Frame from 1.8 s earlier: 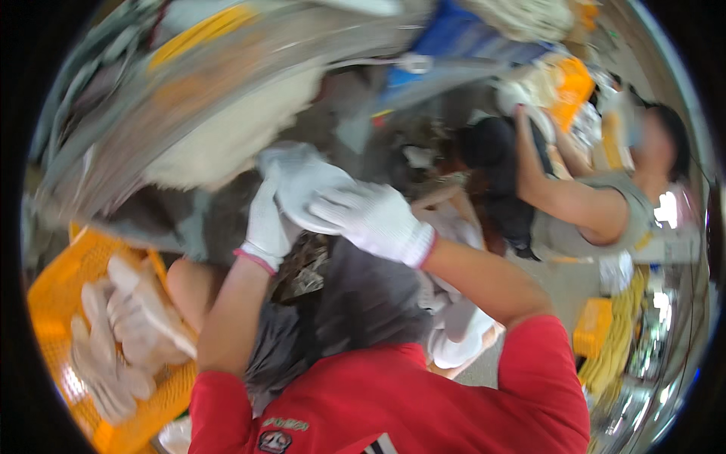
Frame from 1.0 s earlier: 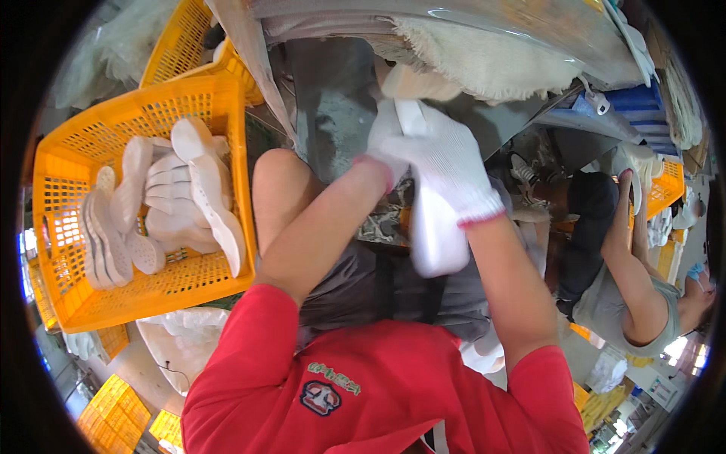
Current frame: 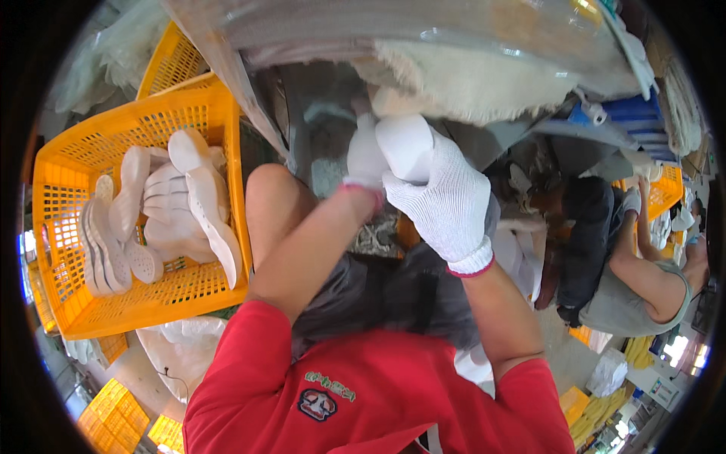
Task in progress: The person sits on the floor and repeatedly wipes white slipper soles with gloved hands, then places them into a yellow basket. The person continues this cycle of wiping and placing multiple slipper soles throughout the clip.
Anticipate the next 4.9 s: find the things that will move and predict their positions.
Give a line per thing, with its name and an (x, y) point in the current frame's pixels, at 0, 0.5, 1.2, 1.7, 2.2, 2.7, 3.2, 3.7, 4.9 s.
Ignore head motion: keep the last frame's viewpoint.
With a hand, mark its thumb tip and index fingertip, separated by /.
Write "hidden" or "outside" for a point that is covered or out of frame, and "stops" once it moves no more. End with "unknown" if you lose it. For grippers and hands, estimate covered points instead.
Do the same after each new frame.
white slipper sole: (405, 148) (410, 190) (502, 223) hidden hidden hidden hidden hidden hidden
white slipper sole: (208, 204) (208, 204) (208, 204) (208, 204) (234, 224) (497, 213) (444, 127) (482, 182) (444, 190)
left hand: (376, 97)/(417, 113) (380, 82)/(402, 85) (418, 151)/(415, 178) (281, 170)/(274, 166) (199, 201)/(236, 169) (479, 158)/(481, 154) (408, 105)/(385, 110) (469, 128)/(468, 122) (459, 153)/(450, 148)
right hand: (393, 186)/(418, 149) (376, 186)/(389, 124) (513, 267)/(529, 234) (502, 291)/(515, 276) (409, 293)/(415, 244) (508, 276)/(542, 233) (492, 127)/(485, 109) (493, 172)/(518, 144) (469, 112)/(482, 99)

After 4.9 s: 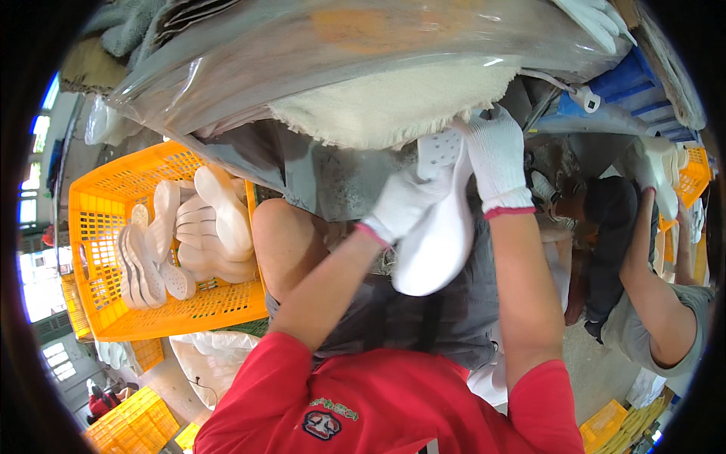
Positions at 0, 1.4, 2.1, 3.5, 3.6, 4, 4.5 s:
white slipper sole: (440, 210) (414, 154) (409, 219) (395, 162) (411, 197) (400, 197) (412, 194)
left hand: (450, 171)/(446, 166) (417, 152)/(400, 142) (375, 103)/(411, 106) (399, 136)/(416, 127) (385, 137)/(398, 122) (351, 108)/(389, 116) (356, 146)/(403, 146)
right hand: (457, 126)/(471, 110) (390, 162)/(393, 148) (381, 219)/(390, 169) (362, 195)/(392, 155) (359, 189)/(375, 149) (344, 199)/(338, 181) (425, 285)/(435, 255)

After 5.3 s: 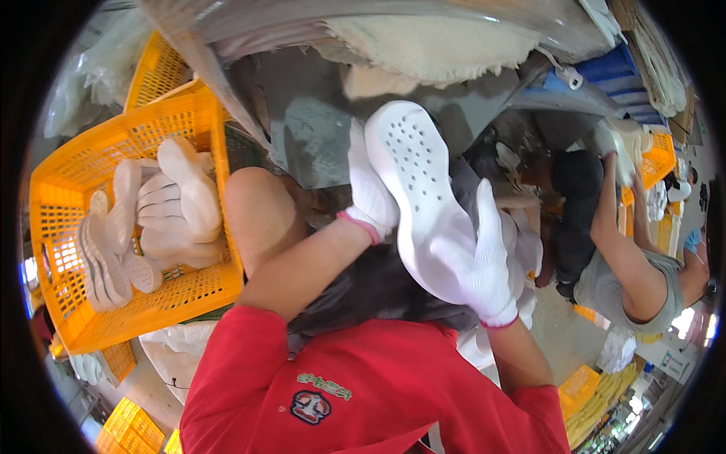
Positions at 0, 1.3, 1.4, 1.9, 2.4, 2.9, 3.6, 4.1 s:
white slipper sole: (424, 202) (492, 329) (497, 331) hidden hidden hidden hidden hidden
large yellow plastic basket: (134, 218) (134, 218) (134, 218) (134, 218) (112, 282) (128, 398) (144, 300) (144, 300)
stack of white slipper soles: (101, 259) (101, 259) (101, 259) (101, 259) (101, 259) (115, 294) (145, 349) (223, 323)
left hand: (352, 124)/(414, 119) (407, 171)/(386, 174) (386, 200)/(400, 182) (54, 273)/(44, 288) (42, 276)/(41, 273) unknown
right hand: (425, 244)/(461, 188) (491, 339)/(505, 336) (492, 322)/(506, 318) (453, 234)/(459, 215) (455, 203)/(460, 191) (477, 197)/(477, 186) (465, 202)/(469, 187) (467, 239)/(471, 219)

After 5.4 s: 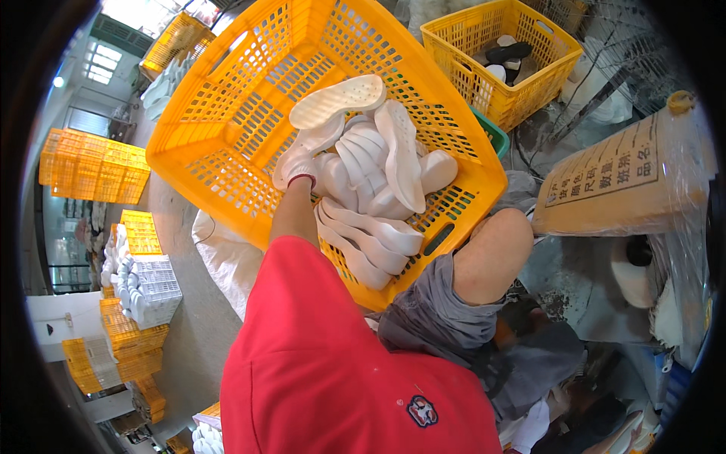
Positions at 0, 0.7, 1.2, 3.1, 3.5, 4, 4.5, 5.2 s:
white slipper sole: (306, 148) (331, 209) (465, 253) (622, 314) (606, 307) (618, 337) (594, 315) (601, 293)
left hand: (315, 146)/(309, 150) (350, 218)/(335, 225) (411, 323)/(394, 322) (599, 287)/(603, 270) (577, 286)/(572, 256) (612, 311)/(612, 305) (589, 299)/(585, 282) (605, 245)/(613, 272)
right hand: (534, 404)/(537, 400) (561, 367)/(564, 365) (515, 285)/(523, 255) (622, 339)/(641, 325) (628, 307)/(626, 303) (613, 349)/(639, 354) (625, 300)/(627, 299) (587, 314)/(604, 299)

